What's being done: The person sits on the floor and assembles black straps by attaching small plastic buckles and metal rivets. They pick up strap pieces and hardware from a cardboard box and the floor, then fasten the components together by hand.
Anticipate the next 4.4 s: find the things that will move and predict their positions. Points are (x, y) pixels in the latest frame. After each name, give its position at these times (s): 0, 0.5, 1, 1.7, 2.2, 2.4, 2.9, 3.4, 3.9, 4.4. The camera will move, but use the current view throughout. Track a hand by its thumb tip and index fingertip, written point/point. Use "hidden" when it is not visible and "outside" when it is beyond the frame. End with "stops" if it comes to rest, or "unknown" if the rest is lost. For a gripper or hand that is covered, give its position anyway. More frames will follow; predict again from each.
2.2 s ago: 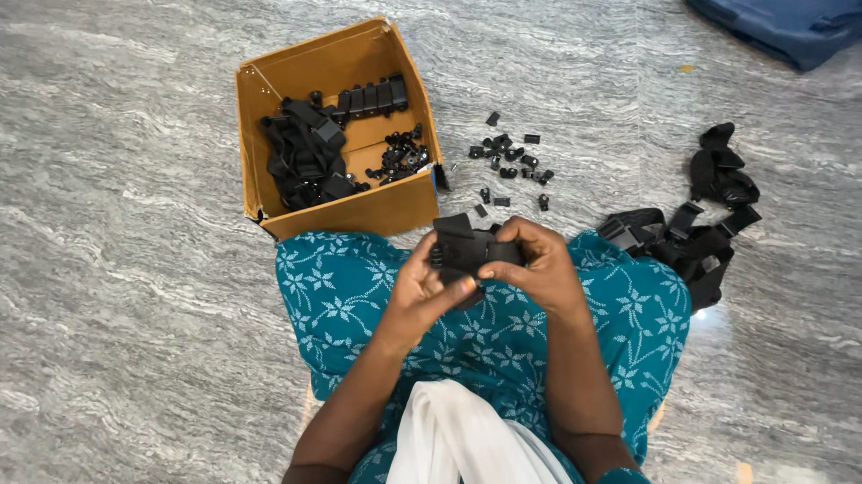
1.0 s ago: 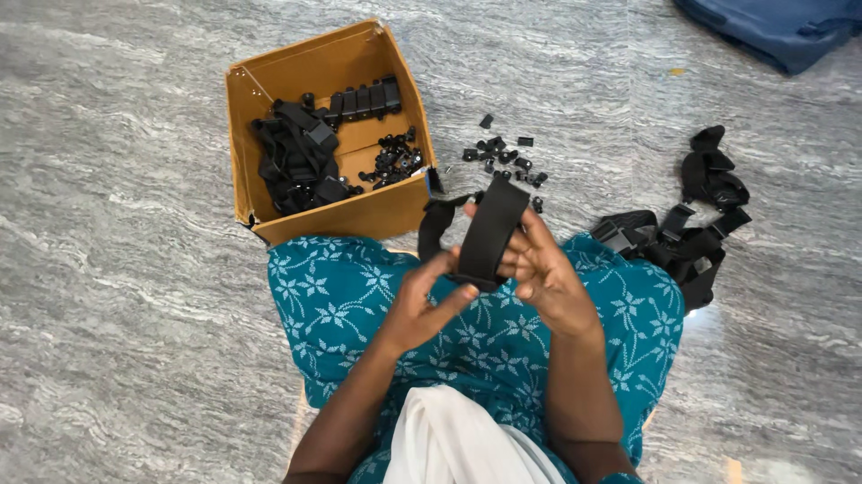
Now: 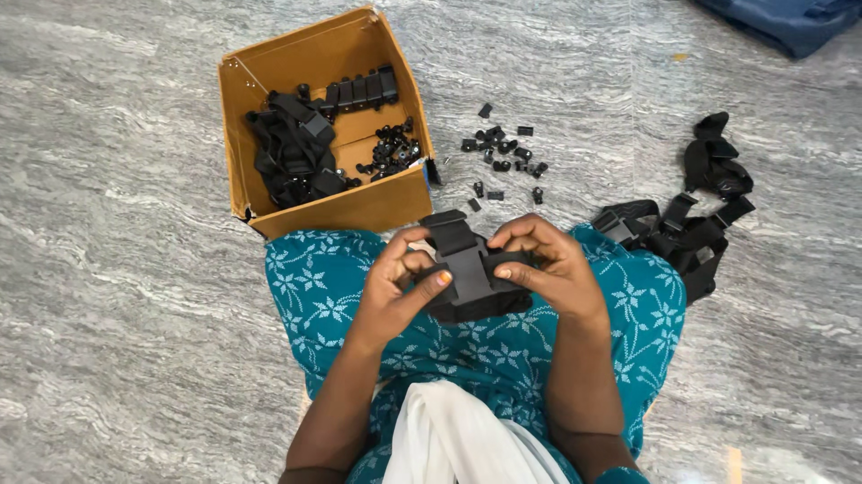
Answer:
black elastic head strap with buckles: (467, 273) (470, 272) (467, 262) (465, 264) (457, 276) (460, 281) (466, 286) (461, 269) (471, 259) (468, 244)
left hand: (447, 275)/(437, 231) (423, 263)/(411, 226) (432, 259)/(426, 225) (448, 259)/(442, 243) (443, 258)/(445, 241) (448, 261)/(450, 242) (464, 270)/(463, 251) (460, 264)/(447, 234) (428, 256)/(437, 232) (413, 252)/(427, 223)
right hand: (501, 271)/(500, 243) (518, 266)/(520, 245) (505, 298)/(493, 235) (482, 253)/(484, 246) (466, 280)/(469, 251) (463, 271)/(470, 257) (468, 298)/(477, 275) (472, 268)/(475, 255) (501, 241)/(509, 231) (528, 213)/(525, 202)

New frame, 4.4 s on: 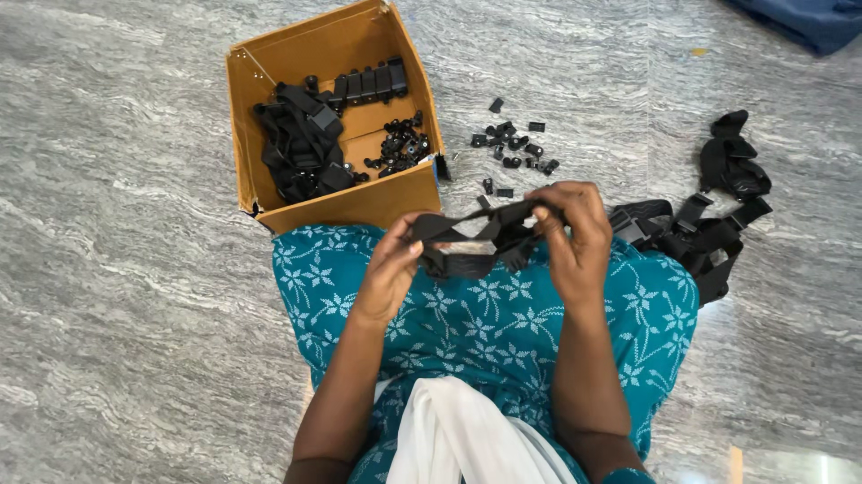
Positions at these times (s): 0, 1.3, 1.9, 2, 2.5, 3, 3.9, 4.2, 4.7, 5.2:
black elastic head strap with buckles: (477, 239) (496, 241) (312, 154) (319, 170) (314, 163) stops
black elastic head strap with mount plate: (731, 157) (731, 157) (731, 157) (731, 157) (731, 157) (731, 157) (751, 146) (708, 127) (615, 153) (506, 187)
left hand: (419, 245)/(434, 217) (471, 267)/(459, 204) (288, 162)/(277, 141) (296, 182)/(289, 164) (309, 198)/(292, 199) (387, 173)/(388, 167) (442, 180)/(436, 154) (448, 185)/(445, 149) (449, 180)/(452, 144) (506, 199)/(502, 174)
right hand: (538, 208)/(535, 197) (530, 219)/(530, 222) (513, 216)/(508, 212) (516, 215)/(509, 211) (577, 196)/(572, 192) (616, 169)/(628, 165) (673, 177)/(703, 166) (724, 129)/(744, 116) (669, 146)/(674, 111) (549, 188)/(534, 154)

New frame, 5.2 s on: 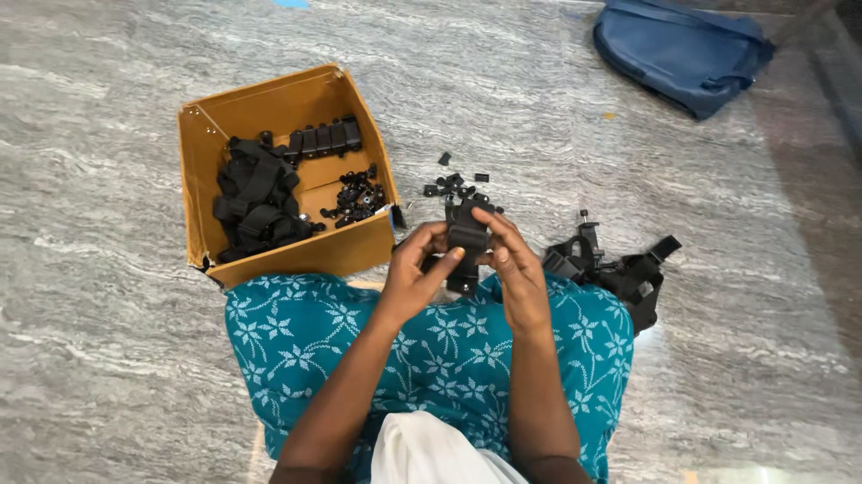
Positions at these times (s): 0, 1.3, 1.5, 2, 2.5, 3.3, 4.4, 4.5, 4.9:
black elastic head strap with mount plate: (463, 245) (502, 291) (491, 278) (439, 275) (459, 307) (403, 319) (444, 294) (445, 299) (445, 308)
left hand: (462, 253)/(457, 231) (464, 318)/(475, 299) (470, 307)/(479, 288) (436, 272)/(442, 231) (447, 298)/(461, 266) (376, 270)/(412, 301) (456, 315)/(441, 260) (444, 307)/(435, 259) (452, 326)/(441, 259)
right hand: (500, 246)/(484, 215) (530, 240)/(528, 226) (493, 263)/(506, 242) (478, 288)/(499, 245) (511, 273)/(490, 248) (441, 323)/(448, 265) (456, 313)/(454, 269) (467, 308)/(475, 259) (473, 299)/(471, 268)

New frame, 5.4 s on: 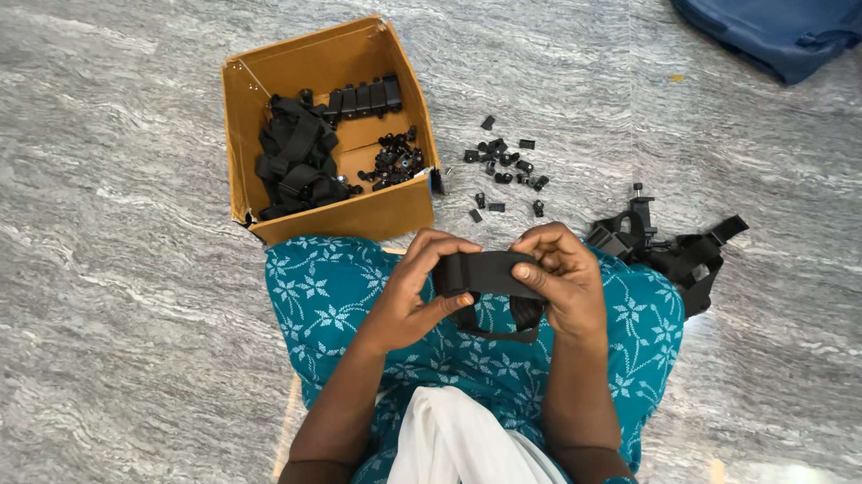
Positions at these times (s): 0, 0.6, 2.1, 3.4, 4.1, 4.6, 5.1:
black elastic head strap with mount plate: (486, 284) (485, 286) (494, 247) (472, 265) (455, 232) (477, 251) (484, 260)
left hand: (477, 302)/(475, 252) (482, 292)/(480, 251) (488, 288)/(478, 257) (443, 256)/(459, 242) (437, 255)/(439, 213) (449, 260)/(444, 212) (478, 282)/(468, 233)
right hand: (516, 268)/(525, 247) (505, 271)/(510, 256) (526, 278)/(521, 219) (524, 248)/(521, 217) (507, 239)/(512, 222) (493, 268)/(489, 258) (498, 267)/(495, 237)

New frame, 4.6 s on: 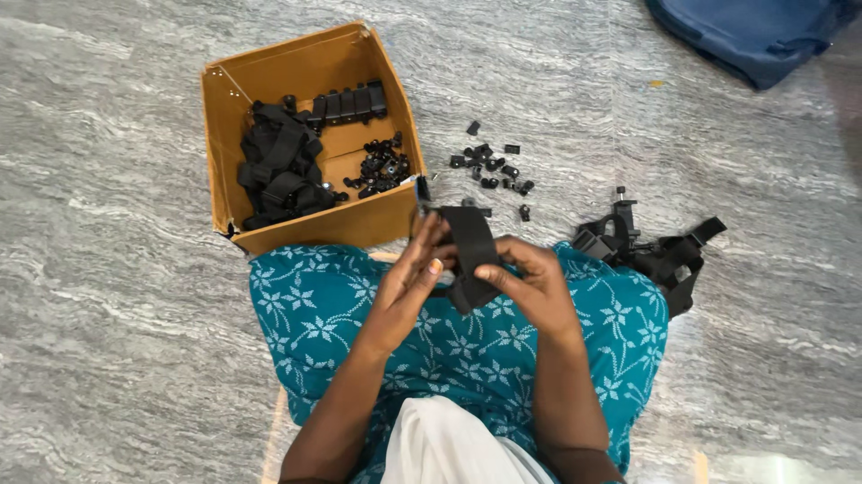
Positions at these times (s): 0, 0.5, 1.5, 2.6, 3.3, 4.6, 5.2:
black elastic head strap with mount plate: (466, 255) (473, 264) (463, 270) (494, 262) (454, 237) (277, 179) (285, 181)
left hand: (438, 264)/(433, 216) (467, 286)/(457, 237) (450, 291)/(428, 225) (478, 287)/(452, 219) (431, 234)/(403, 179) (281, 193)/(262, 181) (285, 198)/(259, 182)
right hand: (482, 272)/(478, 262) (488, 271)/(484, 241) (501, 249)/(496, 220) (506, 237)/(502, 216) (462, 263)/(465, 256) (477, 234)/(476, 219) (519, 214)/(519, 203)

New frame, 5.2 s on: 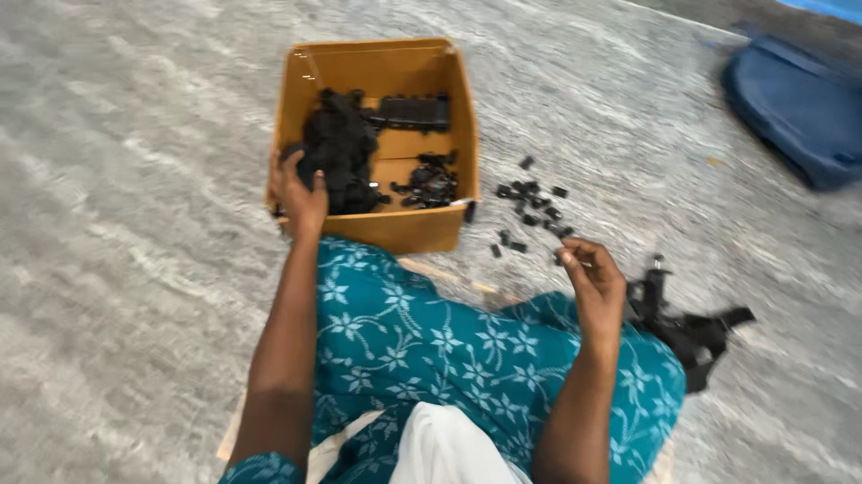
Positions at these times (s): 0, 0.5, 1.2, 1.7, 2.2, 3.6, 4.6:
black elastic head strap with mount plate: (321, 155) (372, 179) stops
black strap with grey buckle: (638, 298) (638, 298) (677, 308) (657, 303) (661, 308) (650, 294) (650, 294)
small black plastic connector with metal nut: (608, 246) (608, 246) (608, 246) (608, 246) (608, 246) (548, 245) (552, 263)
left hand: (321, 174)/(300, 152) (504, 223)/(513, 209) (546, 283)/(555, 273) (547, 288)/(557, 275) (544, 292)/(554, 281) (558, 278)/(562, 258) (556, 279)/(565, 271)
right hand: (565, 254)/(567, 242) (781, 307)/(784, 304) (684, 309)/(696, 314) (650, 307)/(658, 303) (686, 314)/(701, 310) (576, 276)/(576, 259) (575, 297)/(583, 290)

